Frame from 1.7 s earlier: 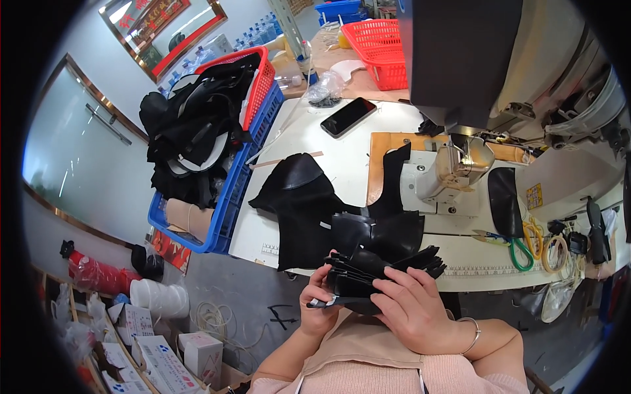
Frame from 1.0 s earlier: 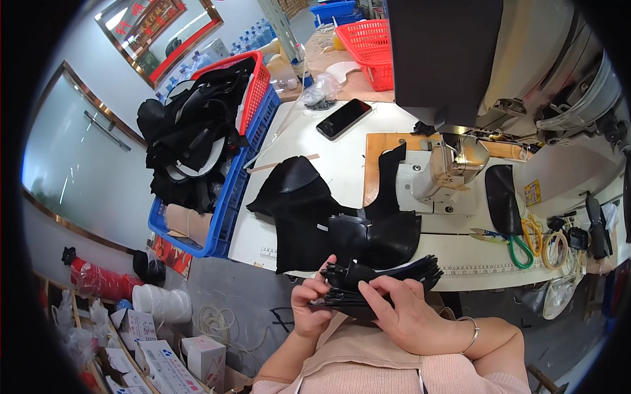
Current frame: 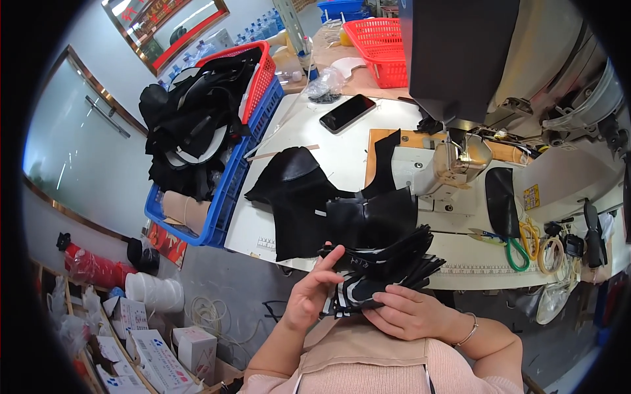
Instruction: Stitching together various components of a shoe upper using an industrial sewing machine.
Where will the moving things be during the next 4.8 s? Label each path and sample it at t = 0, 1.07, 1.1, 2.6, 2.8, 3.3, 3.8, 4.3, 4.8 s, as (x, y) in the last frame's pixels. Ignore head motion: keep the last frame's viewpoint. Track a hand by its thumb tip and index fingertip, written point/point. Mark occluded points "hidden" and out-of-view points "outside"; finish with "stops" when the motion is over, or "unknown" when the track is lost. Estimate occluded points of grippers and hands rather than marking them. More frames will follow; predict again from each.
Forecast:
stack of black leather pieces: (383, 281) (390, 274) (392, 272) (514, 268) (516, 230) (504, 220) stops
stack of black leather pieces: (372, 219) (372, 219) (372, 219) (372, 219) (372, 219) (349, 226) (358, 223) (367, 216) (367, 216)
black leather pieces with white writing: (380, 254) (374, 231) (376, 228) (402, 249) (405, 287) (382, 281) (390, 287) (388, 302) (367, 295)
left hand: (322, 315)/(346, 283) (349, 254)/(338, 221) (353, 253)/(336, 217) (372, 262)/(373, 249) (358, 274)/(365, 260) (343, 281)/(348, 262) (371, 283)/(378, 275) (351, 285)/(361, 279) (323, 278)/(334, 265)
right hand: (386, 314)/(370, 311) (387, 313)/(378, 287) (391, 310)/(382, 283) (512, 300)/(534, 227) (527, 246)/(535, 198) (396, 237)/(386, 199) (393, 248)/(382, 209) (429, 263)/(427, 240) (404, 306)/(410, 290)

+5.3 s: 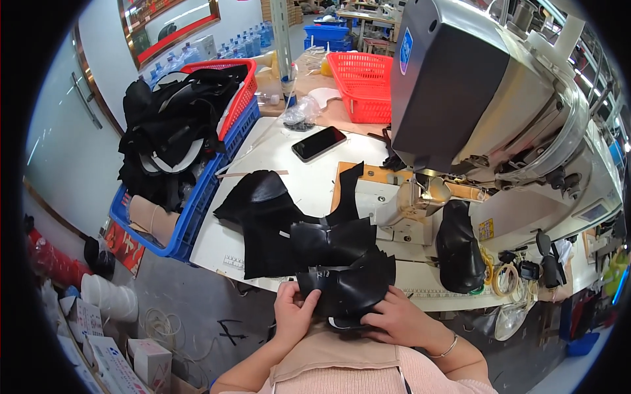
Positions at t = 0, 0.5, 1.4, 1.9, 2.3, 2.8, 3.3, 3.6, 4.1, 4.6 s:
stack of black leather pieces: (333, 241) (333, 241) (333, 241) (333, 241) (333, 241) (355, 284) (343, 296) (342, 299) (343, 304) (345, 293)
black leather pieces with white writing: (345, 289) (356, 292) (359, 265) (319, 221) (331, 230) hidden hidden hidden hidden hidden
left hand: (316, 293)/(306, 291) (324, 300)/(323, 285) (352, 277)/(356, 264) (298, 240)/(305, 227) (314, 245)/(288, 207) (341, 309)/(349, 278) (337, 309)/(352, 302) (333, 311)/(352, 306) (332, 317)/(345, 315) (332, 306)/(348, 295)
right hand: (369, 335)/(367, 324) (395, 341)/(388, 335) (397, 328)/(390, 323) (415, 330)/(414, 320) (472, 244)/(477, 231) (452, 259)/(471, 231) (405, 266)/(409, 241) (372, 260)/(373, 230) (366, 269)/(366, 246) (378, 275)/(369, 262)

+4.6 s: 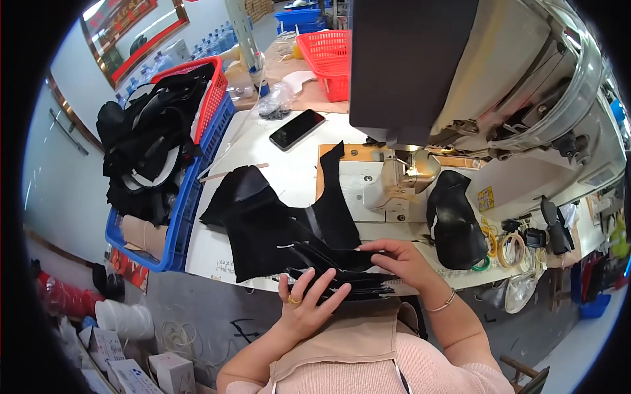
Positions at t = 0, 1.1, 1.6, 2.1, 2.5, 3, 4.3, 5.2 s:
stack of black leather pieces: (456, 223) (456, 223) (456, 223) (456, 223) (446, 219) (417, 219) (228, 118) (237, 126)
stack of black leather pieces: (340, 284) (328, 291) (323, 296) (334, 282) (367, 280) (434, 275) (438, 226) (438, 226)
left hand: (329, 299)/(344, 286) (327, 314)/(339, 311) (325, 320)/(333, 328) (323, 304)/(334, 292) (346, 305)/(341, 286) (398, 284)/(430, 250) (230, 109)/(237, 109) (347, 289)/(347, 259)
right hand: (372, 260)/(362, 247) (382, 311)/(365, 278) (375, 313)/(362, 295) (378, 321)/(364, 302) (445, 248)/(465, 220) (445, 184)/(456, 178) (377, 350)/(371, 348) (431, 265)/(435, 256)

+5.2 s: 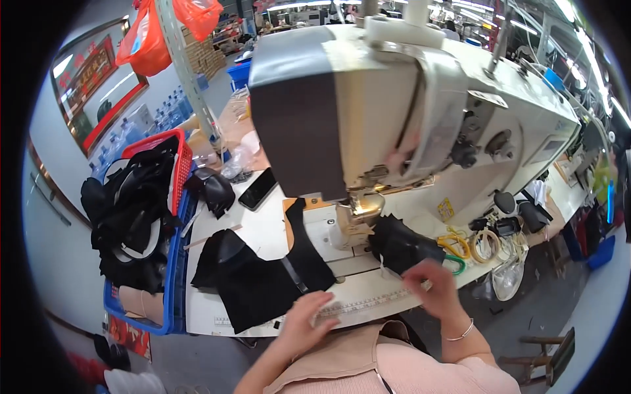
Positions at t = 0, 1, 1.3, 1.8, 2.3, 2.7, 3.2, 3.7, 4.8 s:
stack of black leather pieces: (212, 190) (212, 190) (212, 190) (212, 190) (212, 190) (211, 194) (234, 187) (171, 217) (205, 268)
stack of black leather pieces: (404, 246) (360, 293) (315, 289) (310, 291) (309, 294) (302, 291) (302, 273) (237, 161) (230, 191)
left hand: (337, 321)/(331, 296) (362, 307)/(359, 284) (293, 302)/(302, 289) (300, 314)/(303, 294) (304, 324)/(295, 293) (198, 197)/(200, 203) (234, 180)/(228, 183) (190, 240)/(170, 214) (206, 293)/(198, 256)
right hand: (407, 285)/(408, 276) (383, 318)/(379, 260) (369, 293)/(367, 260) (350, 302)/(346, 279) (354, 298)/(347, 278) (352, 291)/(338, 274) (351, 275)/(336, 262) (254, 166)/(250, 167) (239, 209)/(240, 214)

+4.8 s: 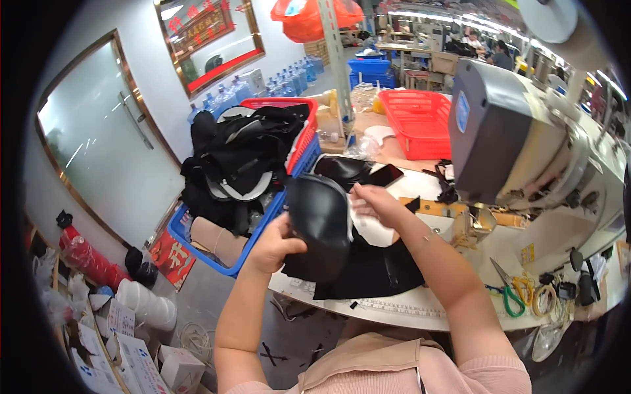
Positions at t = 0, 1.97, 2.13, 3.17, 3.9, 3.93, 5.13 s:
large black shoe upper: (367, 268) (367, 268) (367, 268) hidden (391, 280) (390, 282) (408, 297)
stack of black leather pieces: (317, 227) (506, 248) stops
single black leather piece: hidden (464, 292) (457, 298) (409, 281) (381, 239) (382, 240) (428, 259)
left hand: (308, 250)/(310, 215) (462, 294)/(463, 280) (454, 284)/(459, 273) (397, 263)/(408, 263) (366, 240)/(373, 232) (369, 239)/(375, 233) (445, 246)/(439, 246)
right hand: (357, 188)/(352, 194) (477, 306)/(484, 295) (558, 276)/(565, 270) (616, 228)/(624, 215) (479, 275)/(482, 265) (459, 274)/(460, 267) (472, 242)/(470, 260)

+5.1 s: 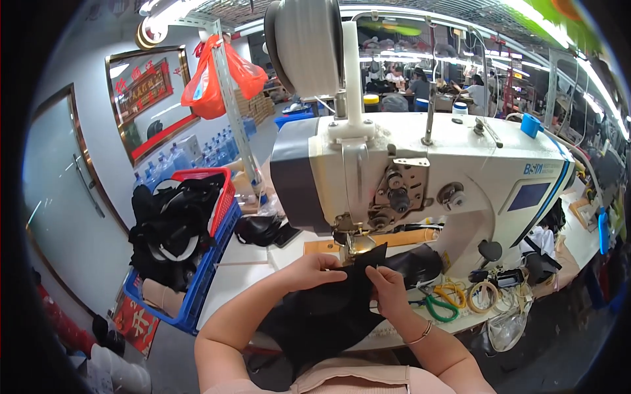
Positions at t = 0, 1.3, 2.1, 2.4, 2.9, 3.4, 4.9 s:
large black shoe upper: (317, 325) (325, 324) (323, 326) (322, 326) (325, 329) (322, 326) (308, 310)
single black leather piece: (330, 291) (336, 279) (336, 280) (336, 280) (336, 280) (336, 277) (342, 266)
left hand: (343, 276)/(341, 277) (353, 254)/(354, 254) (352, 257)/(356, 248) (352, 256)/(356, 249) (353, 256)/(358, 245) (354, 255)/(357, 244) (385, 337)/(400, 318)
right hand: (370, 268)/(372, 284) (366, 257)/(373, 277) (369, 257)/(375, 275) (369, 256)/(376, 276) (370, 255)/(376, 275) (487, 249)/(489, 246) (490, 260)/(494, 262)

